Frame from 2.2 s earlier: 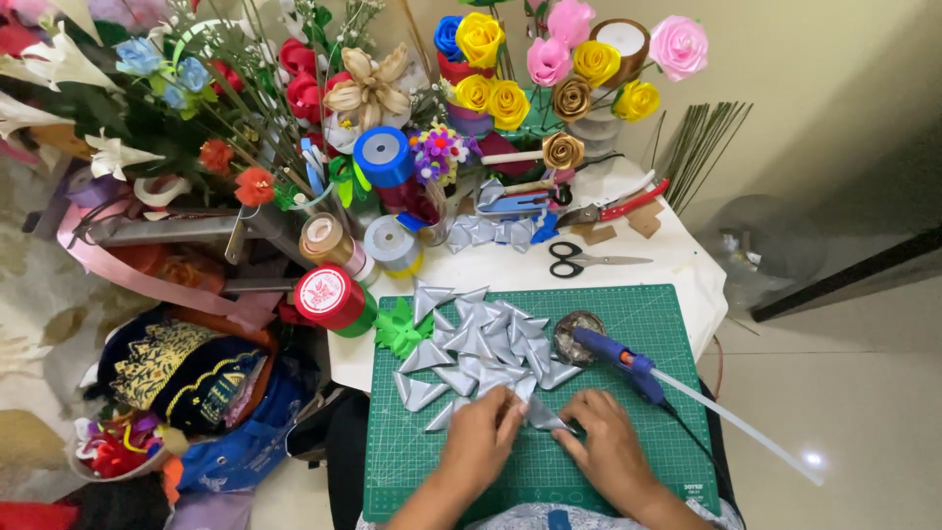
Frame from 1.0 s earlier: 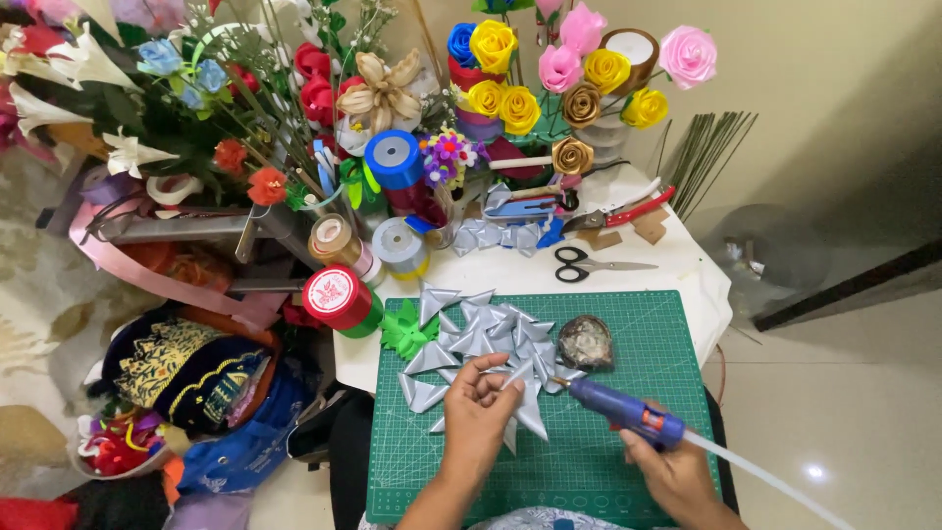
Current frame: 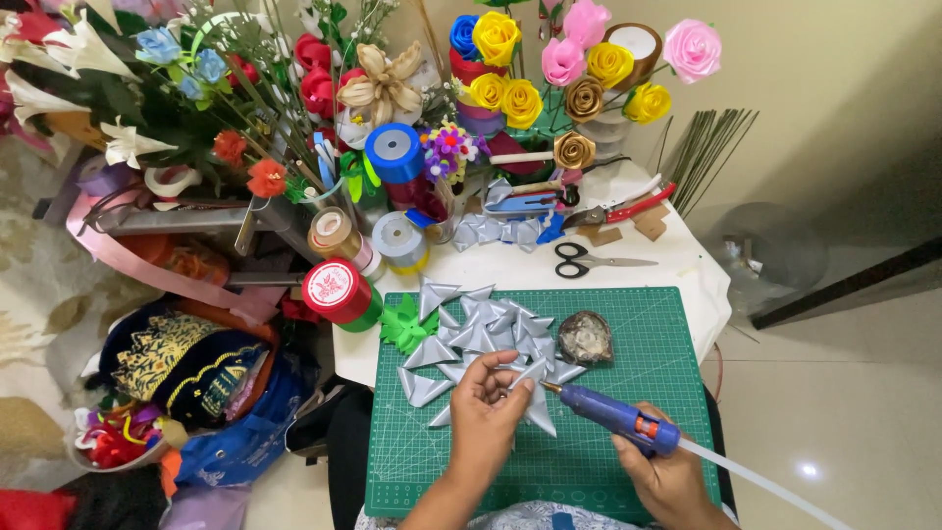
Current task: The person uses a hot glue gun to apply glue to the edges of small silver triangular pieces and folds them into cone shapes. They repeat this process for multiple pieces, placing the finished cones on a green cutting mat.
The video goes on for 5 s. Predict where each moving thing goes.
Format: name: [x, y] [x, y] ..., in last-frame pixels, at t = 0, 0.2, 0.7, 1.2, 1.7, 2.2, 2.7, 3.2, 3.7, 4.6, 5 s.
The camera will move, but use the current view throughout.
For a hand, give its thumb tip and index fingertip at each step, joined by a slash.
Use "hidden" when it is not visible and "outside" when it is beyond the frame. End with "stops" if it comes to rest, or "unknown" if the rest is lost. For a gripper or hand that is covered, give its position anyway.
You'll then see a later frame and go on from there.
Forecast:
blue hot glue gun: [618, 417] [620, 417] [619, 416] [621, 414] [617, 428] [616, 428] [623, 411] [623, 353] stops
left hand: [529, 382]/[518, 357] [531, 381]/[519, 356] [533, 382]/[521, 357] [527, 379]/[516, 355] [524, 375]/[510, 352] [524, 376]/[510, 351] [517, 373]/[506, 350] [515, 374]/[505, 352] [523, 375]/[514, 353] [549, 410]/[520, 361] [548, 404]/[515, 355]
right hand: [616, 438]/[618, 422] [618, 439]/[622, 420] [619, 440]/[628, 410] [619, 437]/[623, 424] [615, 447]/[622, 444] [614, 447]/[621, 444] [624, 430]/[630, 431] [623, 372]/[632, 355] [632, 440]/[643, 440] [561, 431]/[555, 414] [558, 415]/[565, 416]

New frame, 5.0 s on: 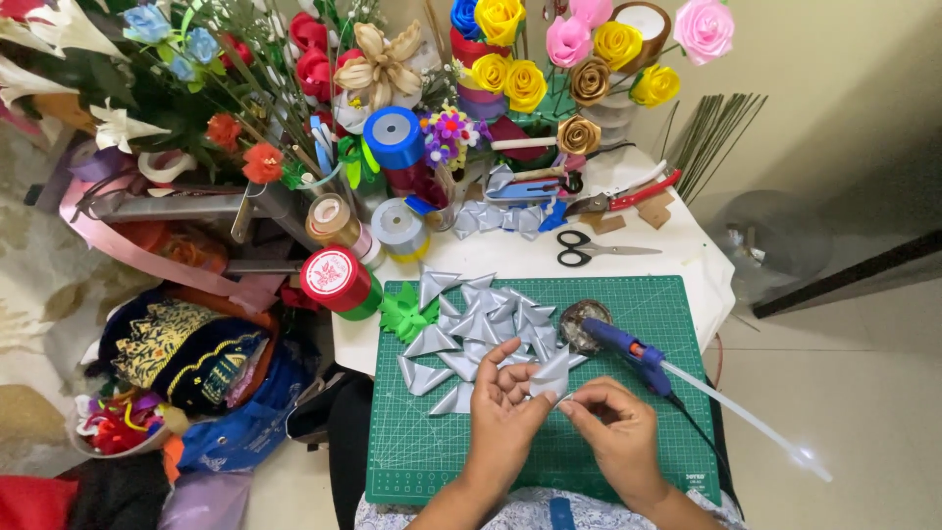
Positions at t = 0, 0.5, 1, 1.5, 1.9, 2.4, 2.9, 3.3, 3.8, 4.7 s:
silver ribbon triangle: [551, 380] [556, 384] [563, 391] [559, 401] [558, 418] [552, 422] [551, 419] [548, 420] [544, 402] [551, 411]
left hand: [553, 392]/[519, 343] [552, 400]/[522, 337] [559, 408]/[526, 344] [556, 419]/[538, 350] [563, 401]/[538, 348] [553, 393]/[526, 343] [553, 392]/[523, 343] [556, 393]/[527, 347] [544, 374]/[502, 331] [549, 392]/[514, 336]
right hand: [563, 404]/[570, 405] [559, 407]/[570, 411] [570, 408]/[573, 410] [581, 389]/[581, 370] [571, 401]/[572, 380] [569, 408]/[570, 385] [572, 413]/[564, 390] [577, 413]/[558, 395] [557, 428]/[552, 413] [559, 421]/[559, 423]

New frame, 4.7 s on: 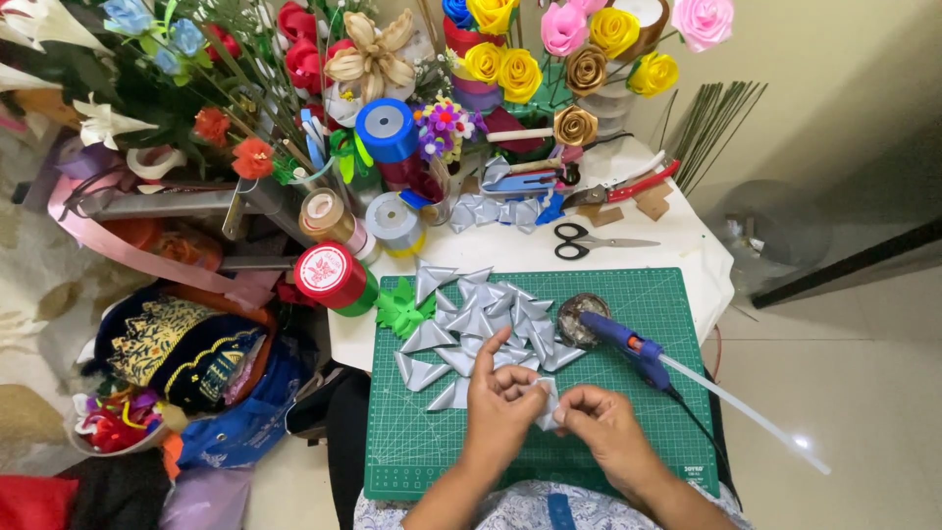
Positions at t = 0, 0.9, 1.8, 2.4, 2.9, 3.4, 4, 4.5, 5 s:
silver ribbon triangle: [548, 405] [547, 413] [549, 410] [550, 408] [553, 402] [555, 417] [548, 415] [542, 398] [510, 370]
left hand: [545, 386]/[510, 329] [551, 394]/[521, 333] [551, 391]/[518, 338] [545, 388]/[509, 334] [550, 391]/[510, 332] [552, 392]/[515, 335] [543, 388]/[504, 331] [534, 377]/[497, 330] [444, 358]/[427, 328]
right hand: [556, 415]/[556, 416] [556, 415]/[555, 416] [559, 406]/[559, 418] [566, 396]/[555, 407] [565, 399]/[560, 405] [559, 405]/[557, 405] [597, 389]/[595, 408] [557, 408]/[552, 401] [538, 379]/[533, 377]

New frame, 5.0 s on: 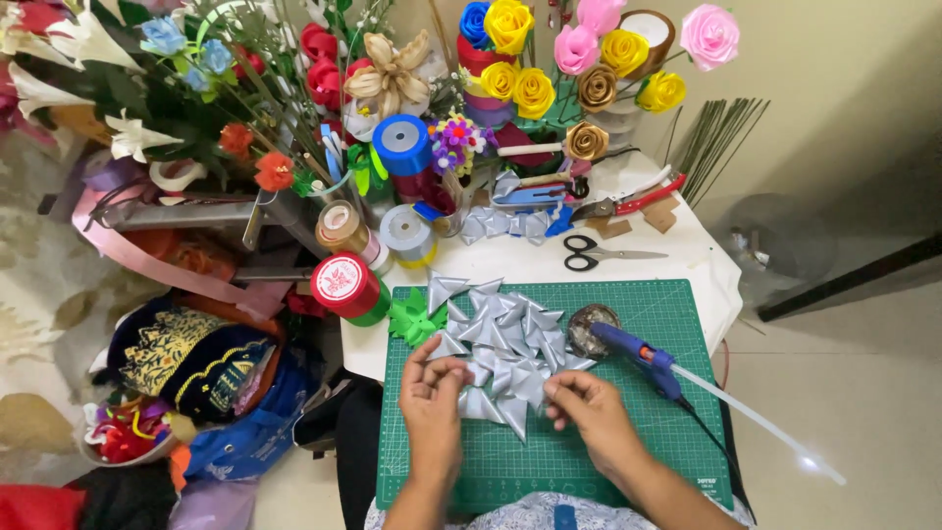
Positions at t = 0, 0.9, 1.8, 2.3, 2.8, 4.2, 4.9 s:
silver ribbon triangle: [514, 414] [514, 414] [514, 414] [514, 414] [514, 414] [521, 398] [555, 411]
left hand: [456, 368]/[438, 338] [484, 373]/[433, 336] [502, 385]/[508, 380] [528, 398]/[517, 377] [520, 407]/[506, 375] [520, 392]/[529, 393] [556, 403]/[551, 416]
right hand: [547, 390]/[542, 388] [506, 354]/[502, 354] [568, 415]/[572, 435] [595, 436]/[585, 430] [583, 437]/[586, 441] [575, 438]/[566, 443] [573, 447]/[570, 431]

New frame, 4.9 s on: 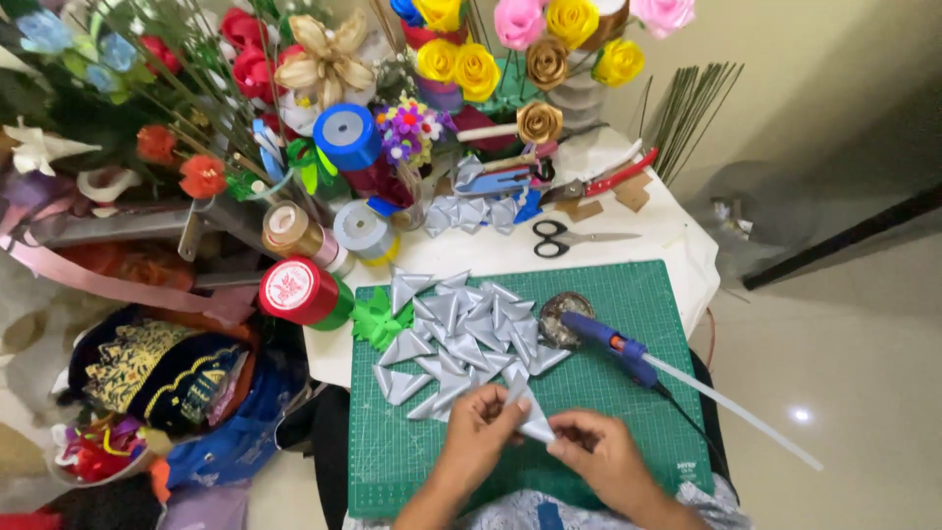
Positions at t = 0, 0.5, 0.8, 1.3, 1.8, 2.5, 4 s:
blue hot glue gun: [611, 343] [611, 343] [608, 341] [625, 440] [619, 453] [618, 449] [616, 468]
silver ribbon triangle: [528, 408] [531, 417] [524, 420] [517, 430] [522, 434] [523, 439] [511, 425]
left hand: [527, 402]/[523, 414] [521, 392]/[522, 397] [518, 395]/[521, 391] [505, 405]/[501, 378] [515, 417]/[500, 384] [517, 419]/[501, 388] [499, 406]/[482, 376]
right hand: [548, 444]/[545, 426] [631, 404]/[651, 399] [601, 359]/[612, 341] [628, 460]/[621, 437] [618, 473]/[621, 449] [621, 473]/[635, 437] [616, 488]/[621, 482]

